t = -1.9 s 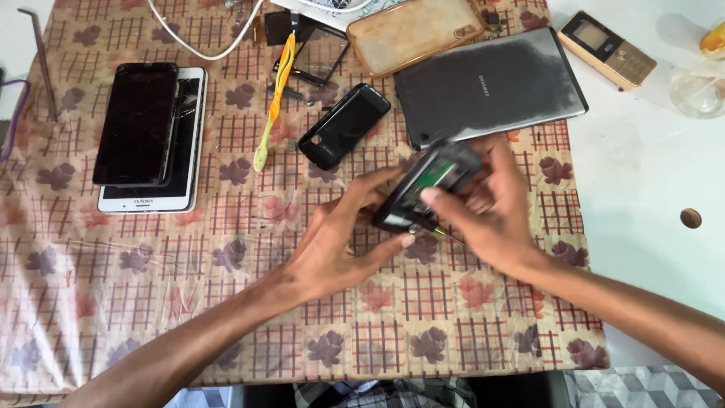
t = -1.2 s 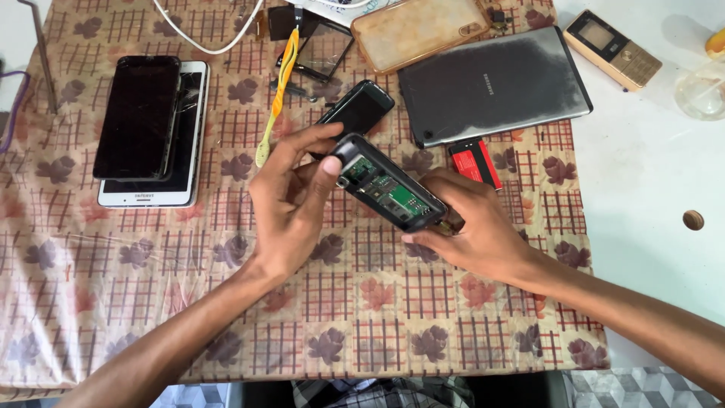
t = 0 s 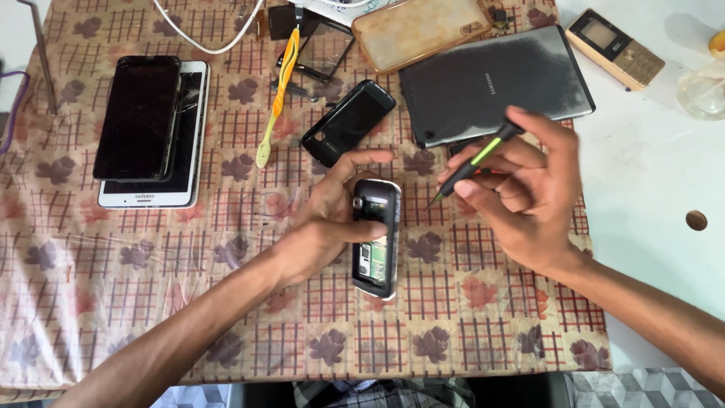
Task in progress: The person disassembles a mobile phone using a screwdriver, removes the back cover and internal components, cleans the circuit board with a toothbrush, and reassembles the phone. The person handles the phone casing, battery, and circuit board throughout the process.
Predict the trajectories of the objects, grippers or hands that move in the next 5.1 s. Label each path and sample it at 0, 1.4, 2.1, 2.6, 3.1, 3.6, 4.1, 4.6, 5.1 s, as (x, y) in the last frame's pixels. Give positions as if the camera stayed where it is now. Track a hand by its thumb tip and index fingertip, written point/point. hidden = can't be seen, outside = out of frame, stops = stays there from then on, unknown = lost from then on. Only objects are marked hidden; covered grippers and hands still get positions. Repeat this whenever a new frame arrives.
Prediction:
small phone body with green circuit board: (375, 240) (385, 240) (388, 235) (393, 241) (393, 241) (399, 228) (408, 243) (410, 249) (404, 236)
black plastic inner phone frame: (377, 224) (384, 224) (387, 222) (393, 227) (393, 226) (399, 216) (409, 230) (413, 239) (407, 224)
green and black screwdriver: (478, 159) (477, 190) (465, 226) (486, 161) (495, 169) (513, 146) (501, 182) (490, 217) (495, 181)
left hand: (382, 240)/(391, 158) (397, 229)/(395, 177) (394, 223)/(391, 175) (402, 236)/(403, 179) (401, 236)/(398, 170) (393, 226)/(396, 172) (396, 234)/(409, 176) (398, 241)/(417, 187) (396, 232)/(406, 169)
right hand: (466, 184)/(514, 117) (473, 189)/(509, 183) (456, 237)/(459, 231) (470, 156)/(499, 141) (474, 167)/(517, 138) (502, 144)/(541, 110) (498, 181)/(551, 162) (464, 222)/(465, 213) (489, 179)/(506, 160)

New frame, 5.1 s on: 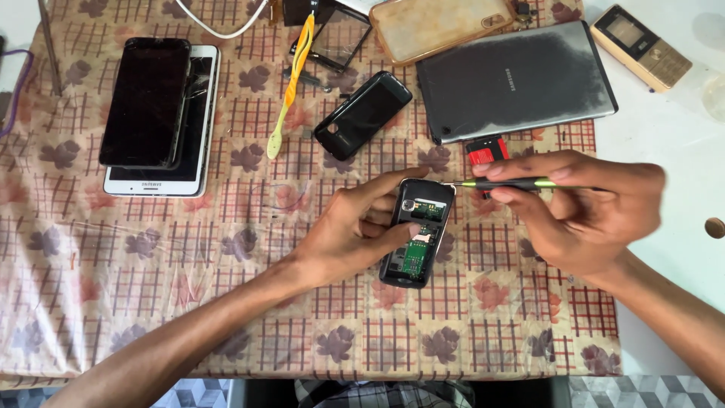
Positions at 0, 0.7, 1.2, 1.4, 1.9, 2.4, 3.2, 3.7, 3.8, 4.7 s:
small phone body with green circuit board: (417, 236) (418, 248) (423, 248) (425, 259) (417, 255) (434, 255) (412, 223) stops
black plastic inner phone frame: (420, 223) (422, 235) (426, 235) (429, 247) (420, 240) (442, 247) (419, 225) stops
green and black screwdriver: (515, 184) (508, 154) (519, 158) (515, 159) (531, 176) (487, 175) (508, 171) (505, 172) (499, 177) (497, 183)
left hand: (409, 231)/(422, 168) (417, 241)/(434, 186) (418, 242)/(431, 184) (420, 257)/(440, 203) (407, 240)/(407, 192) (412, 282)/(430, 205) (397, 254)/(416, 202) stops
right hand: (509, 181)/(529, 163) (494, 156)/(520, 113) (497, 162)/(537, 124) (504, 174)/(537, 112) (523, 179)/(601, 140) (478, 187)/(515, 131) (497, 182)/(557, 144) (495, 182)/(549, 144) (489, 185)/(542, 148) (477, 197)/(526, 161)

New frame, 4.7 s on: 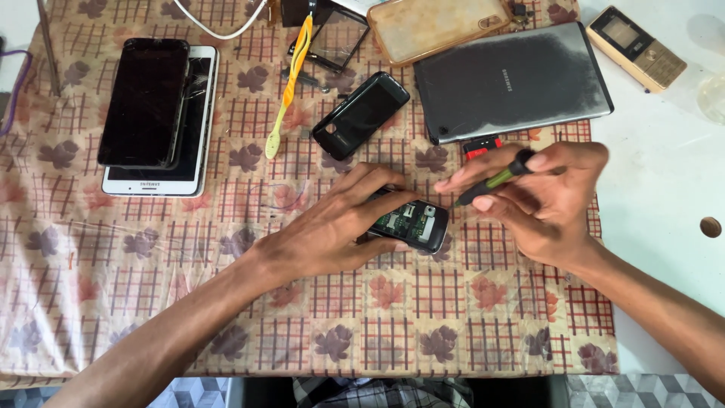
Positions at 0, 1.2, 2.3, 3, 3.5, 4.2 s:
small phone body with green circuit board: (408, 222) (402, 215) (410, 206) (425, 216) (398, 187) (383, 189)
black plastic inner phone frame: (415, 224) (412, 216) (419, 202) (431, 214) (403, 179) (378, 180)
green and black screwdriver: (495, 181) (526, 184) (530, 158) (531, 150) (529, 141) (489, 169)
left hand: (395, 255)/(417, 203) (395, 247)/(410, 193) (405, 236)/(404, 177) (417, 247)/(411, 189) (402, 218)/(391, 148) (379, 212)/(370, 143)
right hand: (476, 196)/(524, 160) (503, 186)/(571, 132) (505, 152)/(584, 123) (510, 160)/(576, 104) (512, 142)/(575, 87) (475, 172)/(502, 106)

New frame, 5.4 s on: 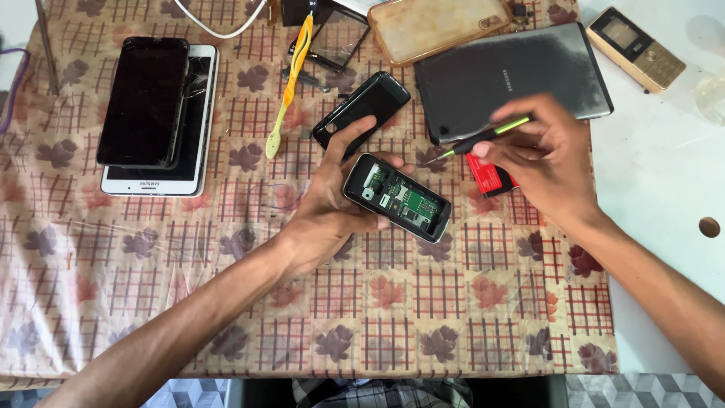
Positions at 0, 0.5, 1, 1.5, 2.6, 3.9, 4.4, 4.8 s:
small phone body with green circuit board: (398, 198) (401, 195) (410, 191) (402, 195) (414, 213) (412, 220) stops
black plastic inner phone frame: (387, 193) (393, 190) (404, 188) (415, 173) (466, 129) (435, 184) (433, 189) (444, 170)
green and black screwdriver: (481, 137) (464, 143) stops
left hand: (382, 228)/(371, 120) (394, 222)/(377, 116) (402, 226)/(395, 135) (398, 225)/(388, 128) (394, 241)/(399, 188) (396, 176)/(403, 143) (390, 167)/(396, 153) (393, 172)/(378, 136)
right hand: (482, 147)/(494, 120) (421, 257)/(423, 182) (433, 223)/(432, 164) (446, 201)/(441, 154) (506, 132)/(478, 136) (469, 176)/(448, 174) (464, 179)/(445, 178) (482, 183)/(478, 166)

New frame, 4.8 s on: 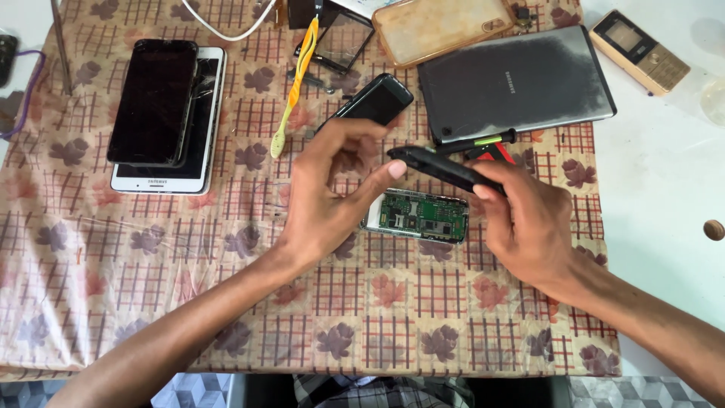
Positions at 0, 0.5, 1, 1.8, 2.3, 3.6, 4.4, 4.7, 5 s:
black plastic inner phone frame: (445, 171) (423, 183) (406, 205) (393, 223) (395, 228) (396, 234) (395, 237) stops
green and black screwdriver: (469, 143) (469, 143) (471, 145) (492, 141) (564, 205) (497, 228) (467, 243) (477, 229) (474, 230)
left hand: (395, 172)/(380, 137) (405, 192)/(412, 132) (394, 185)/(425, 166) (389, 193)/(439, 177) (394, 194)/(440, 185) (398, 197)/(442, 186) (402, 197)/(428, 221) (402, 201)/(436, 208) (404, 206)/(437, 204)
right hand: (483, 184)/(480, 167) (422, 231)/(438, 202) (492, 161)/(495, 144) (520, 151)/(524, 136) (578, 213)/(572, 179) (560, 247)/(492, 206) (505, 281)/(449, 218) (531, 265)/(456, 198) (520, 268)/(453, 208)

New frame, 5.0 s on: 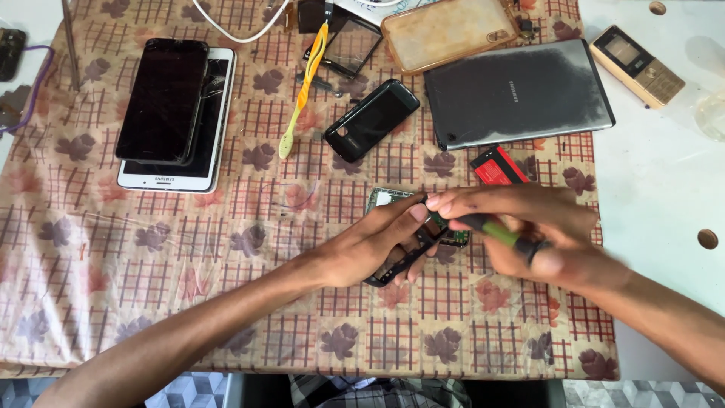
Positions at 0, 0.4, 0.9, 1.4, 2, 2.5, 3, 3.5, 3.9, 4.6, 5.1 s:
black plastic inner phone frame: (408, 243) (407, 241) (408, 239) (409, 240) (410, 239) (412, 232) (404, 215) (401, 217) (403, 221) (383, 194) (370, 199)
green and black screwdriver: (494, 230) (491, 238) (488, 219) (500, 223) (524, 215) (609, 180) (548, 186) (516, 180) (515, 180) (500, 136) (465, 147)
left hand: (417, 208)/(447, 207) (418, 204)/(449, 215) (414, 204)/(443, 210) (414, 202)/(443, 192) (413, 202)/(439, 221) (425, 235)/(448, 193) (407, 201)/(421, 180) (405, 198)/(414, 199) (407, 203)/(420, 200) (404, 188)/(407, 173) (389, 176)/(392, 166)
right hand: (534, 270)/(467, 210) (519, 275)/(461, 209) (514, 246)/(470, 200) (475, 218)/(467, 192) (495, 216)/(496, 193) (555, 197)/(566, 169) (525, 213)/(517, 181) (520, 191)/(532, 178) (508, 208)/(507, 200) (487, 156)/(519, 106) (470, 171)/(466, 132)

